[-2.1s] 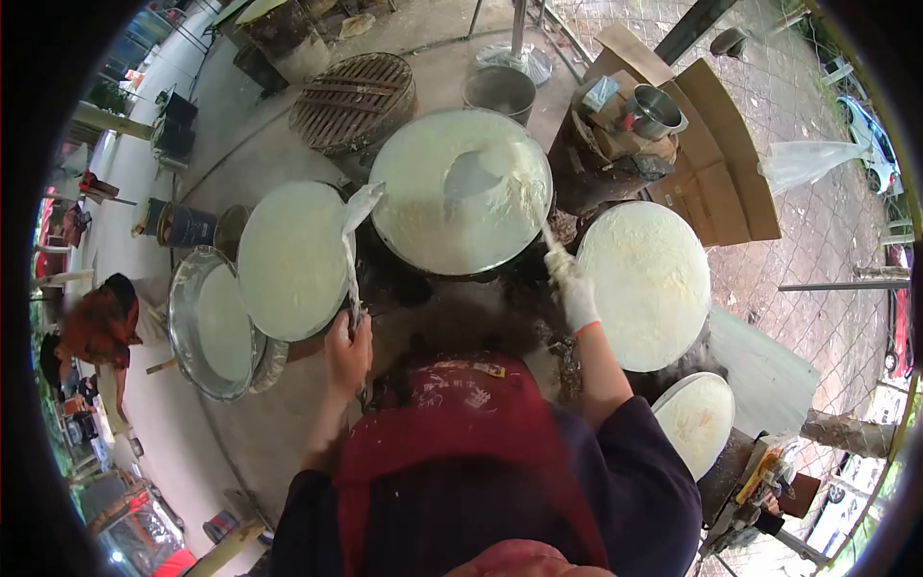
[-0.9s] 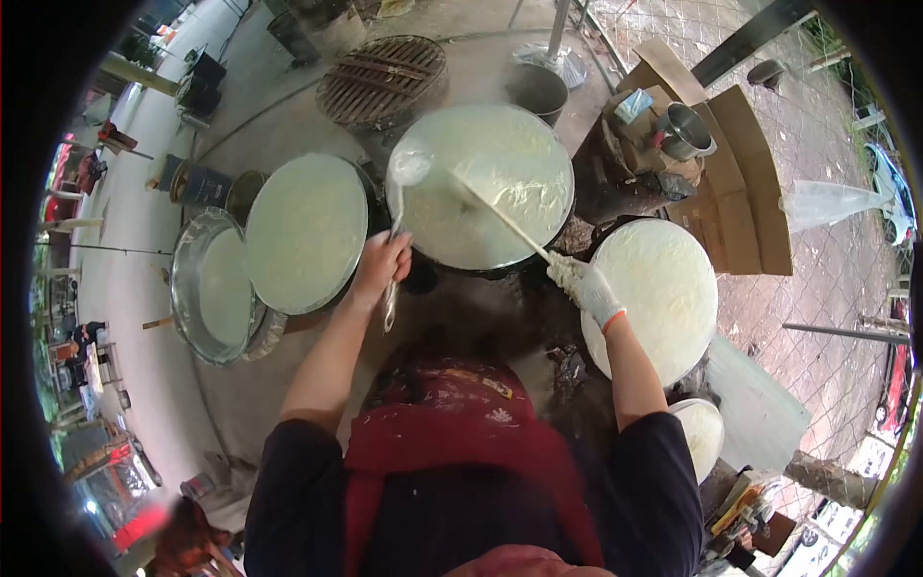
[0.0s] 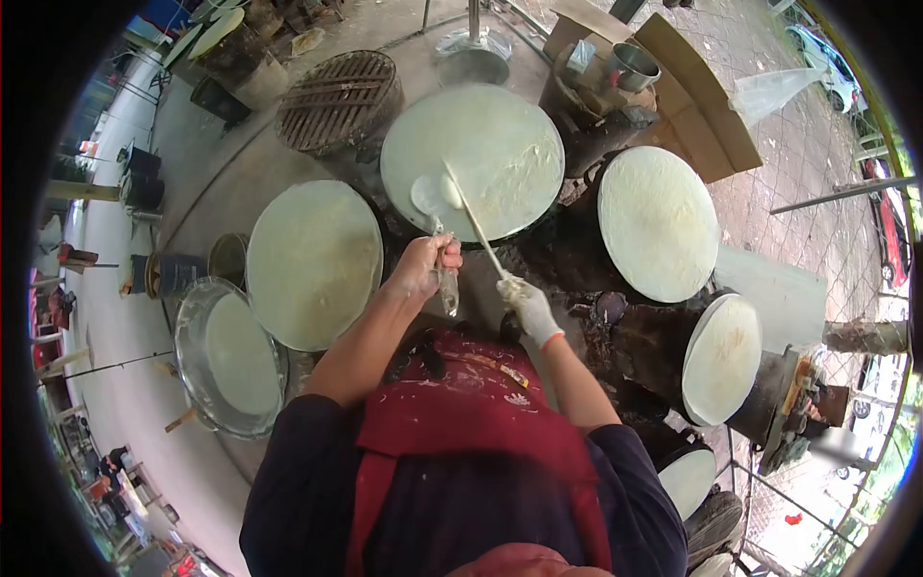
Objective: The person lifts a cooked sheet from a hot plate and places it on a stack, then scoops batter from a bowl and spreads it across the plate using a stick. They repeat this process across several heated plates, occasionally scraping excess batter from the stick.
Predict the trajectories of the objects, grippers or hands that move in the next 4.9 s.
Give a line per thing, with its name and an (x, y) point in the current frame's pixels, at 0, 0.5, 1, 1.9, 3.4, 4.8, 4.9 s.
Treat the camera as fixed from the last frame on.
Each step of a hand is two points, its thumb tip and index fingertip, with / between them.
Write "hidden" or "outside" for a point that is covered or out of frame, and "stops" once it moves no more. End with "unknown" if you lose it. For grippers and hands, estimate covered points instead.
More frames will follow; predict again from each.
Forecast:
metal ladle: (438, 231) (423, 215) (695, 321) (750, 304) (707, 531) (737, 477) (737, 473)
wooden spreading stick: (476, 225) (534, 261) (744, 433) (797, 417) outside outside outside
thin round cooked sheet: (723, 359) (723, 359) (726, 369) (752, 374) outside outside outside
left hand: (445, 234)/(444, 243) (393, 243)/(414, 247) (669, 327)/(681, 344) (743, 299)/(742, 312) (705, 528)/(695, 534) (730, 477)/(723, 483) (731, 475)/(723, 481)
right hand: (508, 283)/(506, 275) (544, 323)/(542, 312) (708, 435)/(710, 434) (770, 413)/(774, 418) outside outside outside

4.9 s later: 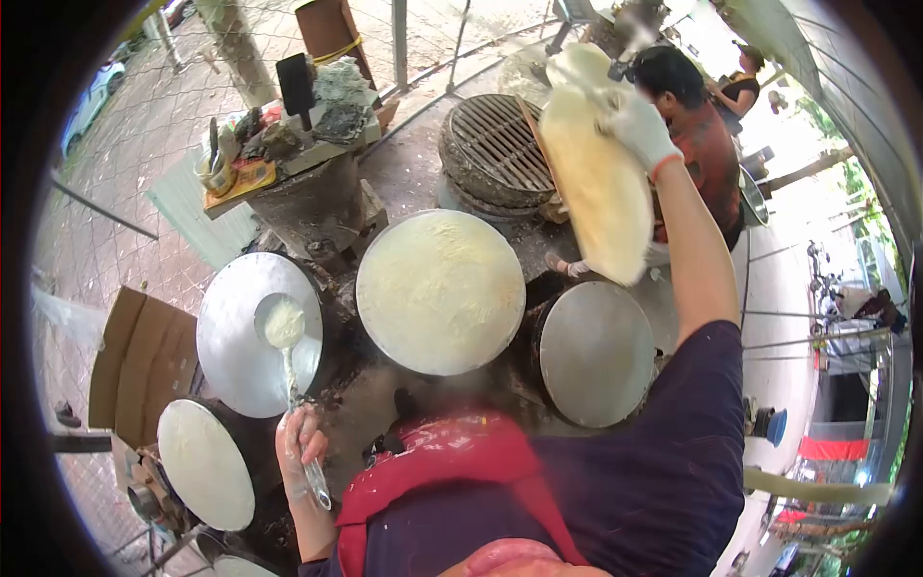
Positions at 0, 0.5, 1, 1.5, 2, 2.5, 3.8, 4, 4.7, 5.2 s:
metal ladle: (291, 382) (315, 449) (330, 501) outside outside outside outside outside (250, 318) (156, 349)
wooden spreading stick: (580, 82) (573, 81) (470, 293) (348, 570) outside outside outside (403, 506) (289, 306) (265, 290)
thin round cooked sheet: (598, 180) (495, 131) (498, 141) hidden hidden hidden hidden (503, 139) stops
left hand: (295, 408)/(309, 411) (329, 490)/(341, 475) (356, 531)/(365, 517) outside outside outside outside outside (256, 320)/(264, 328) (180, 377)/(178, 377)
right hand: (606, 120)/(603, 106) (557, 122)/(563, 120) (554, 148)/(558, 142) (417, 561)/(397, 550) outside outside outside (468, 522)/(455, 509) (322, 347)/(328, 333) (295, 342)/(292, 329)

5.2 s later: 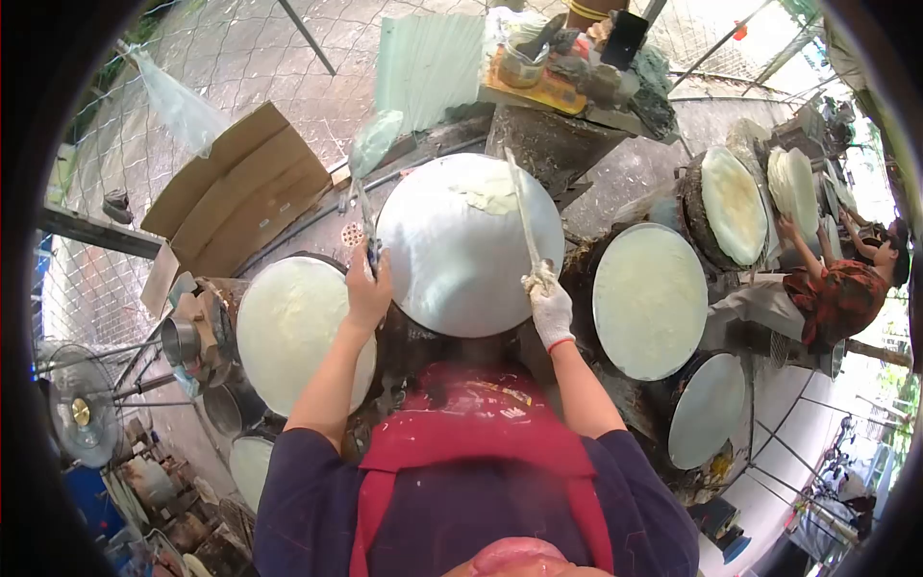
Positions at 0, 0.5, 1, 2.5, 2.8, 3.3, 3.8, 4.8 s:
metal ladle: (363, 202) (347, 282) (354, 339) (403, 341) (452, 357) (289, 400) (348, 413) (395, 416)
wooden spreading stick: (522, 212) (487, 232) (486, 229) (478, 275) (513, 277) (477, 280) (508, 274) (488, 185)
left hand: (386, 253)/(380, 250) (367, 319)/(371, 326) (379, 357)/(387, 368) (413, 385)/(403, 384) (432, 402)/(423, 397) (315, 428)/(318, 433) (376, 435)/(382, 443) (424, 434)/(430, 444)
right hand: (531, 281)/(531, 266) (525, 280)/(520, 272) (542, 259)/(534, 249) (548, 271)/(537, 267) (534, 343)/(522, 345) (467, 339)/(466, 344) (522, 332)/(523, 337) (535, 224)/(540, 213)

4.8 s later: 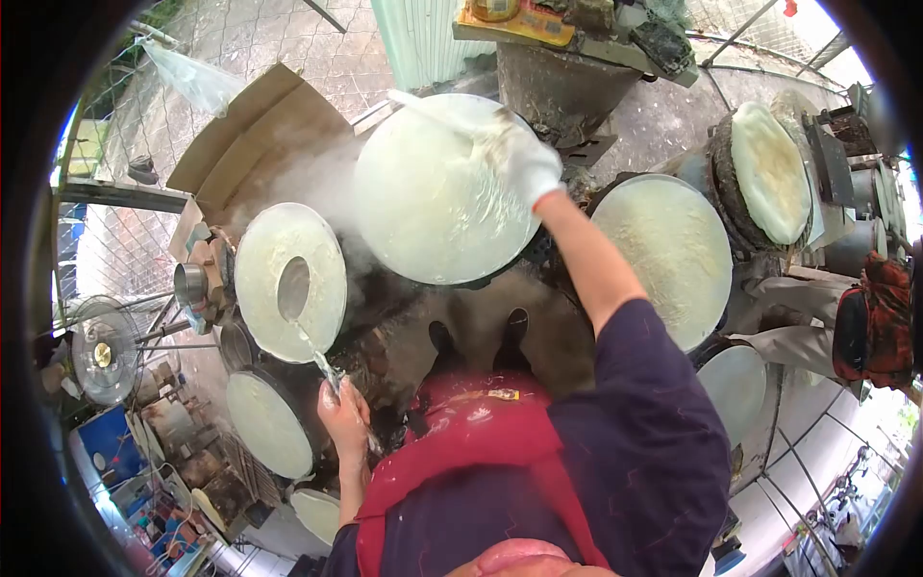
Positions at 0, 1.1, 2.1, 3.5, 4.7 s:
metal ladle: (317, 353) (411, 224) (750, 473) (742, 430) (676, 455)
wooden spreading stick: (447, 120) (501, 237) (723, 477) (739, 420) (723, 428)
left hand: (345, 376)/(350, 387) (425, 230)/(426, 241) (740, 477)/(728, 482) (716, 455)/(713, 457) (658, 483)/(655, 486)
right hand: (502, 161)/(511, 150) (506, 296)/(502, 291) (669, 508)/(680, 498) (714, 462)/(717, 454) (729, 460)/(726, 450)

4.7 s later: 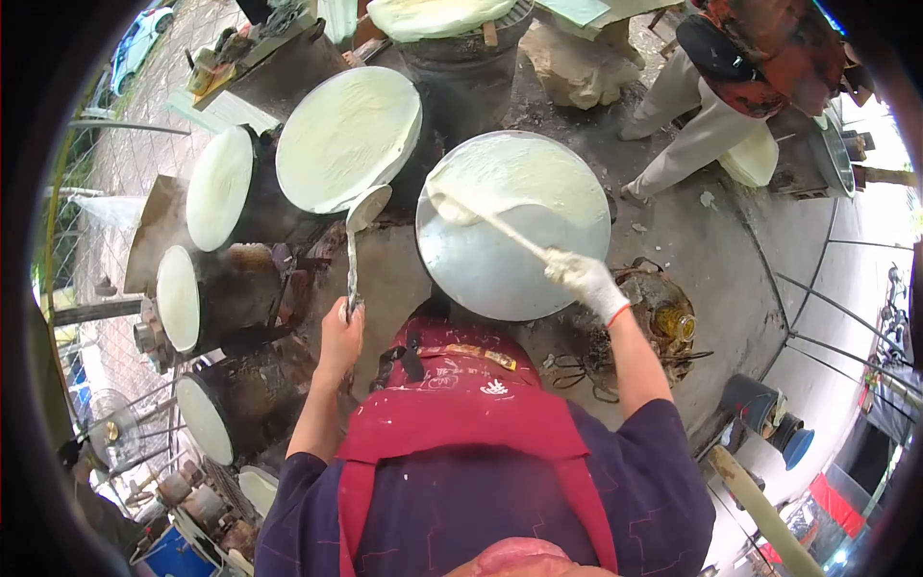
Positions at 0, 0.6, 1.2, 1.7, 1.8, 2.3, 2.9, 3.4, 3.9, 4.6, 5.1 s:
metal ladle: (352, 260) (399, 234) (366, 297) (297, 305) (297, 305) (348, 331) (371, 341) (385, 334) (401, 333) (483, 257) (481, 310)
wooden spreading stick: (498, 225) (496, 218) (465, 254) (493, 274) (434, 272) (531, 277) (578, 205) (585, 288) (581, 288) (585, 307) (506, 317)
left hand: (361, 306)/(362, 312) (382, 275)/(373, 270) (352, 345)/(350, 334) (302, 353)/(303, 354) (307, 355)/(308, 357) (364, 376)/(366, 382) (389, 385)/(389, 390) (402, 379)/(401, 387) (412, 381)/(413, 385) (488, 275)/(483, 282) (474, 314)/(485, 314)
right hand: (557, 266)/(550, 257) (561, 258)/(552, 246) (450, 323)/(446, 323) (456, 329)/(450, 329) (447, 334)/(450, 334) (534, 345)/(538, 349) (606, 266)/(619, 251) (575, 353)/(573, 338) (586, 348)/(585, 333) (584, 367)/(589, 349) (514, 370)/(508, 359)

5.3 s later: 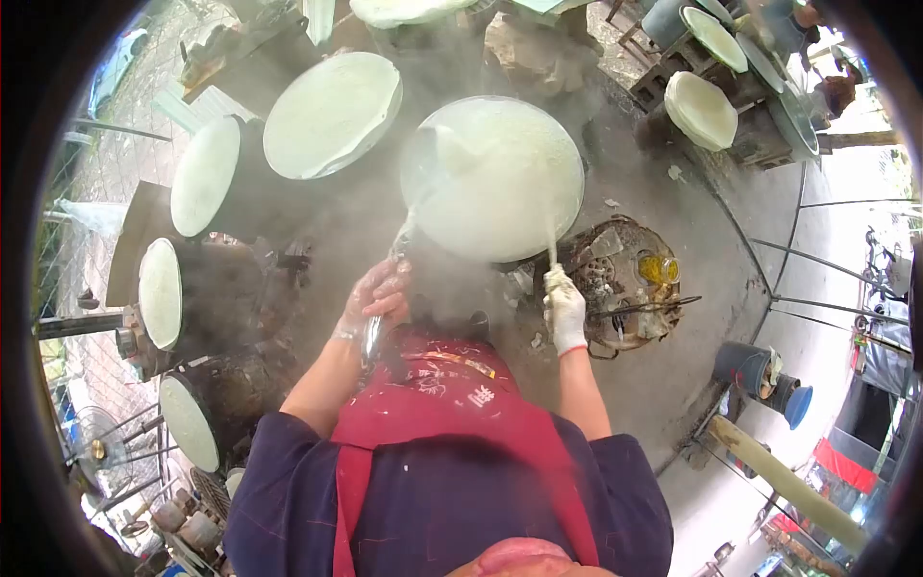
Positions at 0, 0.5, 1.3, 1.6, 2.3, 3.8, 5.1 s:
metal ladle: (405, 231) (202, 267) (160, 286) (152, 298) (181, 445) (176, 467) outside
wooden spreading stick: (551, 231) (399, 206) (353, 28) (229, 82) (62, 276) (119, 318) (229, 519)
thin round cooked sheet: (332, 115) (332, 115) (322, 116) (262, 110) (129, 279) (170, 293) (284, 497)
left hand: (386, 258)/(403, 262) (201, 293)/(209, 294) (157, 313)/(161, 301) (154, 323)/(156, 311) (188, 452)/(187, 443) (178, 462)/(174, 453) outside/(328, 576)
right hand: (540, 287)/(536, 276) (422, 252)/(418, 245) (356, 81)/(361, 72) (259, 80)/(265, 65) (84, 283)/(83, 273) (129, 289)/(128, 291) (232, 496)/(227, 492)

